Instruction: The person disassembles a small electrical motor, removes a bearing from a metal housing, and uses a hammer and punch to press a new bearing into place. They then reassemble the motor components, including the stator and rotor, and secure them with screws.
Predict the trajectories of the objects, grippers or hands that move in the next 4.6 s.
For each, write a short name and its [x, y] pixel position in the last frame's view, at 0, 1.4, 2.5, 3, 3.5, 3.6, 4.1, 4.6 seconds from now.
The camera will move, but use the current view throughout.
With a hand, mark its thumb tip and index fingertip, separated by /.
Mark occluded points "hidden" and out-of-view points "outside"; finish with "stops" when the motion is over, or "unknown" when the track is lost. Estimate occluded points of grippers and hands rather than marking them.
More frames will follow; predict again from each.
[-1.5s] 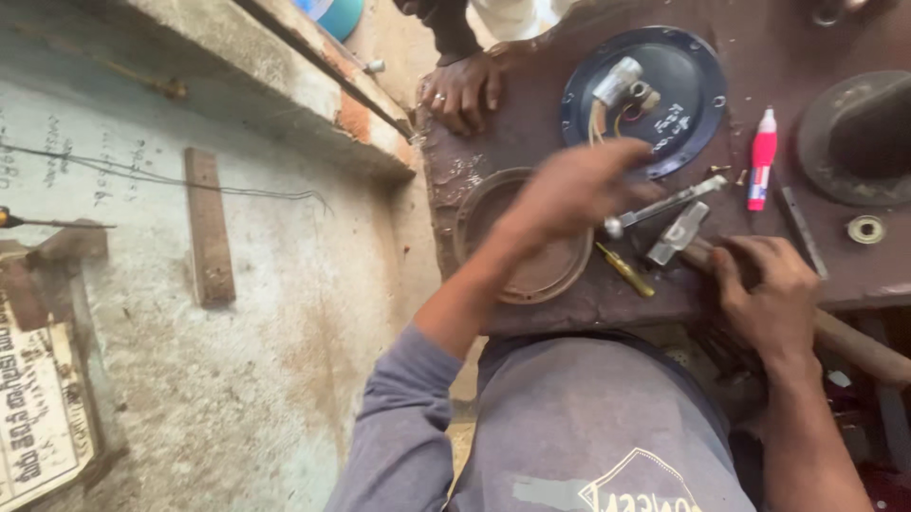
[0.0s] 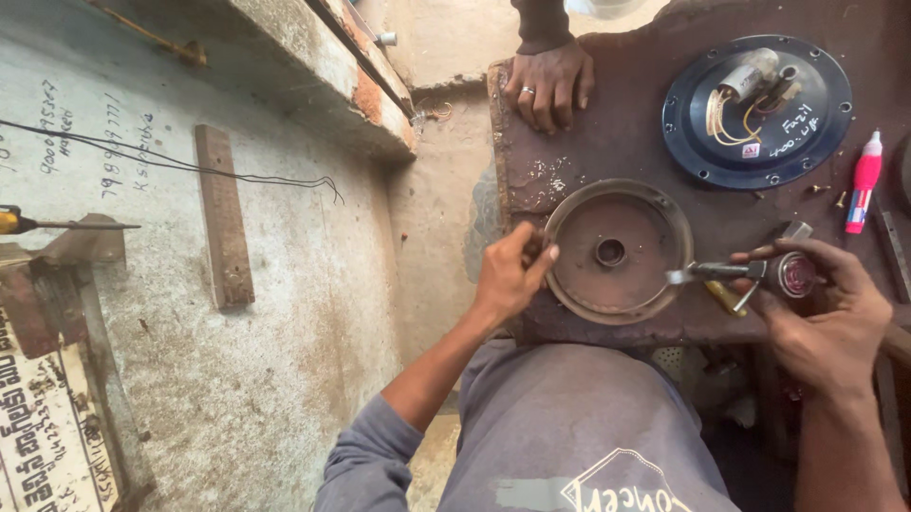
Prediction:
red-sealed ball bearing: [794, 273] hidden [648, 308] [631, 269] [649, 231] [647, 222] [738, 273] [618, 257]
threaded bearing puller bolt: [726, 270] [597, 287] [611, 276] [587, 249] [446, 236] [466, 245] [657, 270] [862, 248]
metal pin with looped end: [746, 296] hidden [662, 287] [635, 235] [426, 300] hidden hidden hidden
dark metal puller sleeve ring: [535, 247] [552, 266] [567, 249] [539, 234] [386, 240] [412, 250] [604, 238] hidden
left hand: [554, 250]/[538, 247] [578, 254]/[587, 259] [588, 246]/[593, 245] [556, 226]/[557, 228] [399, 217]/[412, 233] [429, 230]/[437, 242] [632, 232]/[619, 228] [883, 256]/[841, 243]
right hand: [751, 287]/[783, 250] [607, 315]/[594, 290] [617, 320]/[603, 275] [622, 282]/[619, 260] [653, 221]/[649, 227] [639, 220]/[643, 217] [721, 272]/[712, 248] [851, 255]/[870, 242]

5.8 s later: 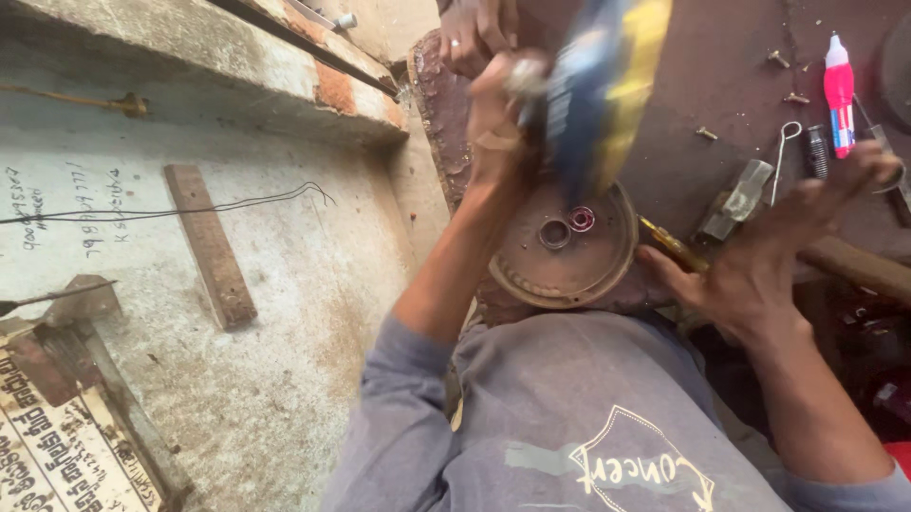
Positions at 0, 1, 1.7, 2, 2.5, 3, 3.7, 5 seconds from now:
blue motor cover with stator: [598, 88] [456, 207] [463, 217] [467, 220] [469, 225] [470, 220] [469, 241] [440, 264]
red-sealed ball bearing: [581, 219] [581, 219] [581, 219] [581, 219] [581, 219] [581, 219] [581, 219] [633, 43]
left hand: [519, 70]/[534, 61] [388, 215]/[418, 217] [392, 214]/[432, 204] [396, 215]/[433, 209] [400, 221]/[437, 219] [401, 218]/[449, 191] [399, 234]/[445, 219] [385, 257]/[413, 266]
right hand: [646, 260]/[797, 196] [487, 259]/[457, 146] [479, 228]/[451, 159] [484, 229]/[457, 158] [489, 243]/[461, 169] [490, 247]/[465, 194] [514, 301]/[478, 238] [619, 62]/[643, 29]

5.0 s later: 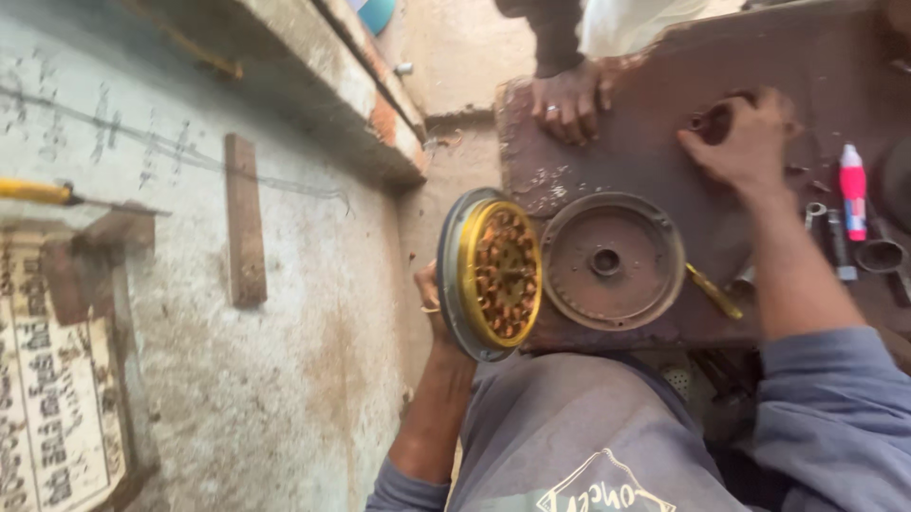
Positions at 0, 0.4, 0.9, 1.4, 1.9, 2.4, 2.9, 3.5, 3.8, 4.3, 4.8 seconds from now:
blue motor cover with stator: [488, 274] [511, 263] [498, 273] [477, 276] [495, 289] [502, 311] [536, 299] [590, 294] [628, 303] [642, 320] [577, 283]
left hand: [436, 256]/[464, 270] [455, 237]/[491, 242] [433, 254]/[480, 255] [417, 265]/[451, 261] [433, 262]/[477, 255] [442, 282]/[497, 273] [509, 255]/[564, 274] [530, 213]/[579, 240] [555, 239]/[583, 248] [585, 257]/[592, 257] [504, 226]/[535, 227]
right hand: [684, 137]/[711, 115] [545, 323]/[541, 246] [602, 245]/[607, 175] [648, 212]/[664, 181] [638, 230]/[651, 177] [611, 336]/[616, 272] [602, 370]/[604, 331] [621, 356]/[625, 318] [640, 395]/[690, 254] [632, 379]/[617, 326] [642, 332]/[639, 302]

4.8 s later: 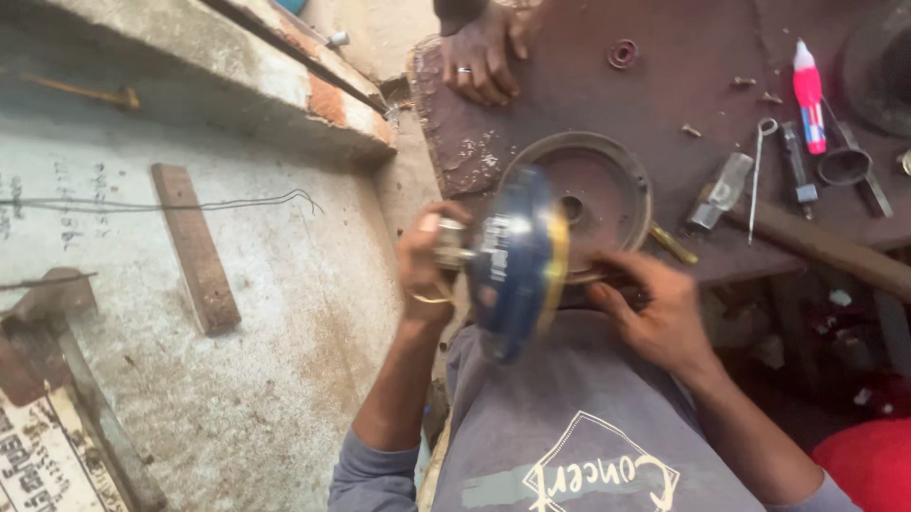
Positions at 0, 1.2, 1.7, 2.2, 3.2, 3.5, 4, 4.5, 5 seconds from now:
blue motor cover with stator: [518, 263] [581, 217] [566, 207] [477, 209] [480, 274] [483, 274] [490, 265] [572, 235] [587, 229]
round brown metal housing: [581, 203] [581, 203] [581, 203] [581, 203] [563, 198] [657, 152] [753, 72] [840, 193] [840, 193]
small yellow tester screwdriver: [672, 245] [672, 245] [672, 245] [672, 245] [672, 245] [672, 245] [672, 245] [675, 223] [649, 275]
left hand: [428, 224]/[466, 214] [606, 216]/[580, 178] [584, 192]/[560, 159] [375, 172]/[426, 164] [417, 244]/[436, 238] [421, 244]/[437, 237] [437, 236]/[446, 229] [588, 237]/[558, 204] [568, 246]/[536, 188]
right hand: [604, 291]/[597, 260] [812, 198]/[817, 185] [760, 98]/[738, 85] [696, 143]/[687, 121] [609, 149]/[615, 127] [726, 106]/[732, 85] [823, 55]/[829, 48] [670, 248]/[679, 226] [648, 287]/[647, 264]

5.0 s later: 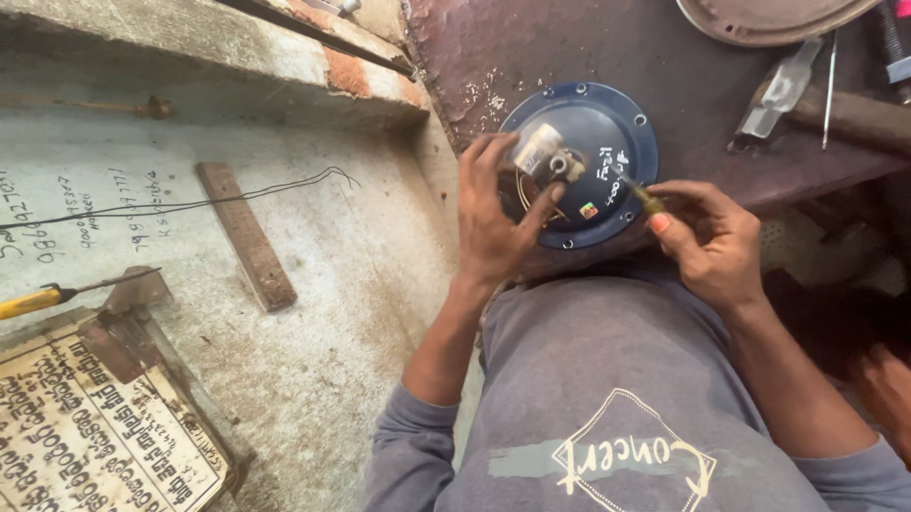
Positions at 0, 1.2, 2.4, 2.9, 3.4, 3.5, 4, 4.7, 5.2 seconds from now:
blue motor cover with stator: [575, 165] [595, 172] [593, 175] [594, 173] [597, 177] [597, 176] [599, 184] stops
small yellow tester screwdriver: [648, 202] [630, 211] [625, 213] [624, 208] [627, 208] [633, 215] [649, 225] [628, 213] [636, 214]
left hand: [559, 187]/[512, 133] [564, 185]/[560, 167] [562, 188]/[557, 167] [564, 189]/[561, 168] [564, 191]/[566, 167] [565, 194]/[567, 170] [586, 202]/[573, 186] [579, 191]/[579, 171] [579, 196]/[579, 175]
right hand: [659, 217]/[655, 193] [635, 221]/[637, 203] [623, 217]/[632, 199] [622, 220]/[633, 205] [625, 220]/[641, 219] [630, 215]/[644, 211] [637, 223]/[655, 211] [633, 215]/[642, 220] [635, 221]/[647, 209]

